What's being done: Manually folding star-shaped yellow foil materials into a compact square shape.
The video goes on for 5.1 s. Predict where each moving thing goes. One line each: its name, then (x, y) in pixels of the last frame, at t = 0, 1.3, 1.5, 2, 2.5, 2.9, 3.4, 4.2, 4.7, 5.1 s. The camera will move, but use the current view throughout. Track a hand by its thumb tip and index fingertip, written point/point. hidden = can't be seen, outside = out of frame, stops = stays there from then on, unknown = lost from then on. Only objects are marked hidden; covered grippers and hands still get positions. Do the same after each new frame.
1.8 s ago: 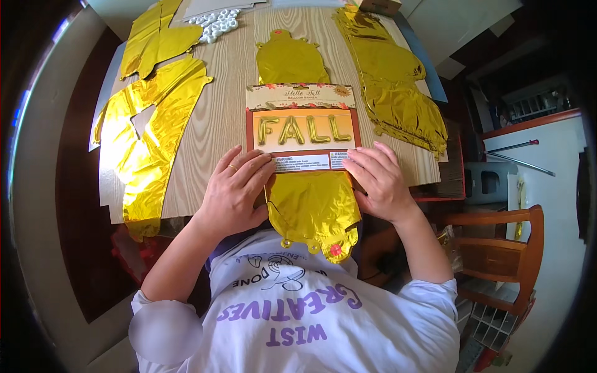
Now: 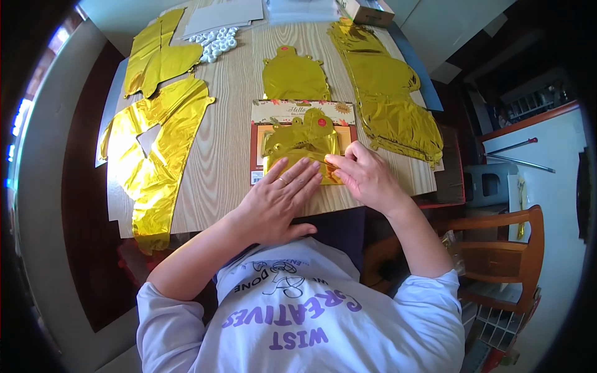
gold foil balloon, folded lengthwise: (298, 131) (302, 95) (302, 95) (301, 92) (303, 84) (305, 83) (343, 94) (298, 143) (301, 135) (302, 129)
FALL printed card with gray back: (304, 121) (307, 159) (309, 157) (306, 143) (306, 134) (307, 134) (336, 164) (283, 238) (282, 225) (275, 211)
left hand: (317, 231)/(321, 173) (255, 236)/(252, 216) (262, 217)/(263, 190) (269, 187)/(277, 170) (270, 175)/(273, 163) (271, 172)/(267, 169) (245, 161)/(246, 117) (285, 216)/(297, 189) (275, 198)/(283, 166) (273, 183)/(282, 154)
right hand: (337, 174)/(332, 160) (339, 124)/(338, 118) (339, 124)/(339, 105) (324, 191)/(322, 164) (326, 176)/(320, 158) (321, 175)/(320, 163) (390, 154)/(383, 163) (300, 224)/(321, 178) (293, 210)/(319, 165) (297, 214)/(296, 186)

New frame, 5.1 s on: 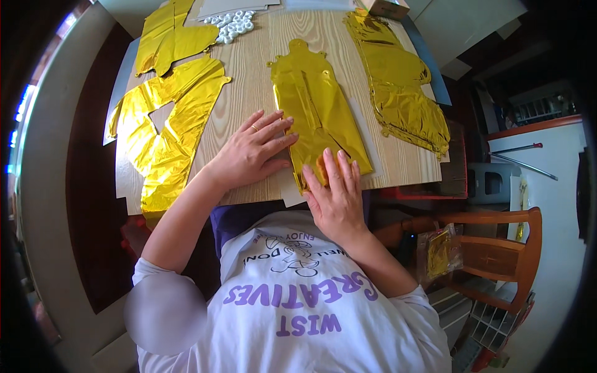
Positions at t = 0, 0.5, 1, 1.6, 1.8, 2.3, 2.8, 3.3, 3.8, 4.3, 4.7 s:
gold foil balloon, folded lengthwise: (315, 112) (314, 114) (311, 115) (312, 112) (320, 113) (308, 120) (300, 119) stops
FALL printed card with gray back: (292, 186) (254, 134) stops
left hand: (285, 162)/(296, 135) (284, 166)/(295, 153) (300, 193)/(308, 176) (296, 192)/(298, 173) (285, 189)/(279, 164) (297, 179)/(272, 146) (293, 179)/(271, 145) (291, 182)/(292, 160) (290, 185)/(289, 163) (281, 184)/(286, 167) (282, 182)/(286, 166)
right hand: (307, 193)/(308, 166) (300, 198)/(306, 177) (364, 164)/(375, 162) (357, 156)/(355, 149) (363, 155)/(360, 147) (353, 160)/(351, 148) (355, 154)/(353, 136) (354, 154)/(352, 134) (313, 206)/(308, 184) (309, 201)/(304, 182) (352, 165)/(357, 152)

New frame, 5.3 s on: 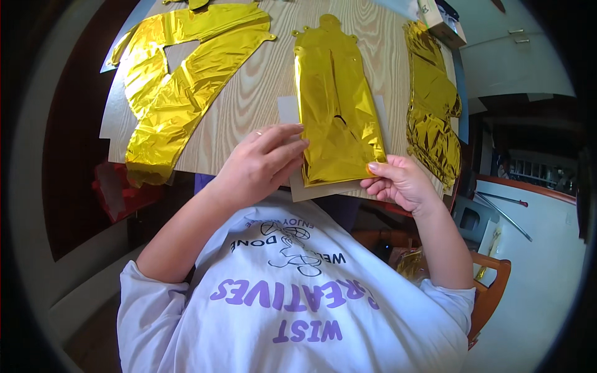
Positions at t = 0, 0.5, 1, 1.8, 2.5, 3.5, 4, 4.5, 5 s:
gold foil balloon, folded lengthwise: (336, 104) (345, 109) (346, 111) (348, 110) (349, 106) (336, 101) (338, 100) (333, 99) (333, 98)
left hand: (297, 159)/(304, 144) (321, 172)/(325, 185) (318, 179)/(324, 181) (316, 183)/(308, 172) (319, 183)/(317, 170) (294, 177)/(301, 147) (296, 185)/(313, 171) (291, 184)/(308, 172) (285, 183)/(308, 170)
right hand: (372, 162)/(368, 169) (380, 167)/(375, 173) (378, 171)/(372, 174) (377, 170)/(369, 172) (375, 169)/(367, 171) (368, 162)/(370, 154) (372, 159)/(372, 168) (372, 159)/(375, 167) (304, 206)/(311, 177)

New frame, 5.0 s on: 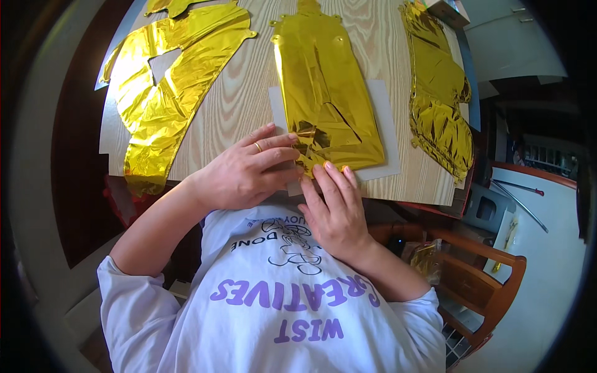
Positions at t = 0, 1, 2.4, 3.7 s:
gold foil balloon, folded lengthwise: (323, 91) (327, 89) (323, 77) (322, 87)
left hand: (279, 186)/(300, 172) (293, 188)/(310, 172) (355, 168)/(370, 155) (295, 169)/(314, 145)
right hand: (301, 208)/(305, 178) (306, 206)/(307, 180) (334, 189)/(355, 162) (302, 199)/(310, 177)

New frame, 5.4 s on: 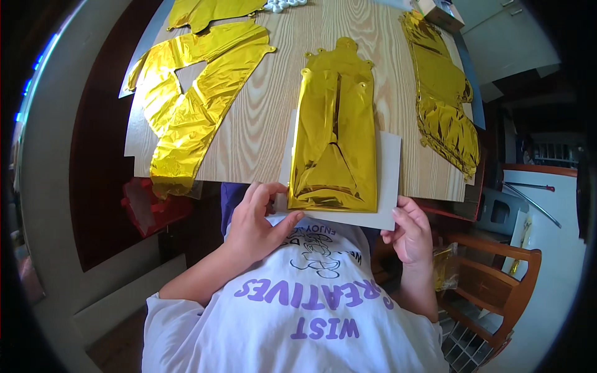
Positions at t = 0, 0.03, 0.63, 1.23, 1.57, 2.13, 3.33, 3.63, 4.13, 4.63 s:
gold foil balloon, folded lengthwise: (336, 131) (334, 131) (333, 135) (330, 136) (329, 134) (332, 129) (343, 134) (335, 132) (351, 131) (353, 130)
FALL printed card with gray back: (359, 177) (359, 177) (356, 193) (356, 196) (371, 194) (376, 191) (400, 140) stops
left hand: (297, 217)/(282, 189) (296, 217)/(281, 189) (295, 205)/(275, 174) (293, 194)/(276, 193) (289, 179)/(279, 181) (293, 187)/(288, 143) (295, 167)/(298, 134) (293, 171)/(306, 136) (308, 189)/(319, 152) (312, 194)/(320, 173)
right hand: (395, 209)/(392, 198) (392, 210)/(387, 201) (389, 219)/(382, 218) (380, 223)/(374, 222) (381, 223)/(376, 221) (384, 221)/(378, 218) (394, 178)/(409, 157) (342, 192)/(352, 154) (365, 199)/(375, 161) (372, 197)/(381, 165)

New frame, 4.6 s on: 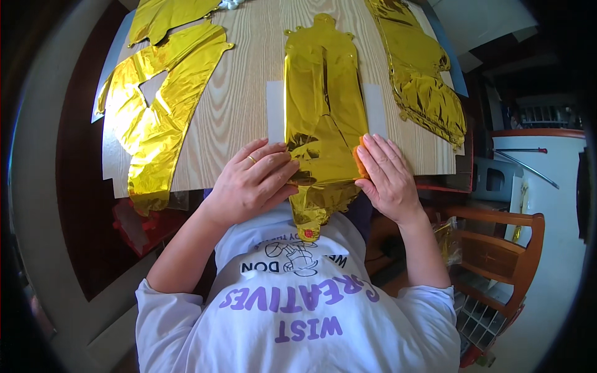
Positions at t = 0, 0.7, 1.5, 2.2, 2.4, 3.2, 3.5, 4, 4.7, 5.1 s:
gold foil balloon, folded lengthwise: (325, 114) (327, 106) (328, 105) (331, 109) (350, 59) (325, 83) (325, 81) (327, 84) (339, 90) (326, 77)
FALL printed card with gray back: (376, 114) (376, 114) (376, 114) (380, 129) (378, 122) (374, 100) (376, 109) stops
left hand: (291, 188)/(295, 164) (288, 186)/(295, 166) (285, 182)/(297, 166) (283, 180)/(290, 176) (287, 55)/(298, 45) (283, 169)/(293, 144) (282, 166)/(295, 142) (298, 62)/(300, 49) (335, 87)/(338, 44) (339, 141)/(341, 96)
right hand: (356, 181)/(360, 146) (364, 177)/(361, 152) (367, 176)/(367, 162) (380, 179)/(378, 167) (424, 89)/(423, 69) (370, 164)/(367, 136) (301, 198)/(296, 154) (303, 196)/(293, 157) (304, 195)/(294, 157) (338, 176)/(335, 155)

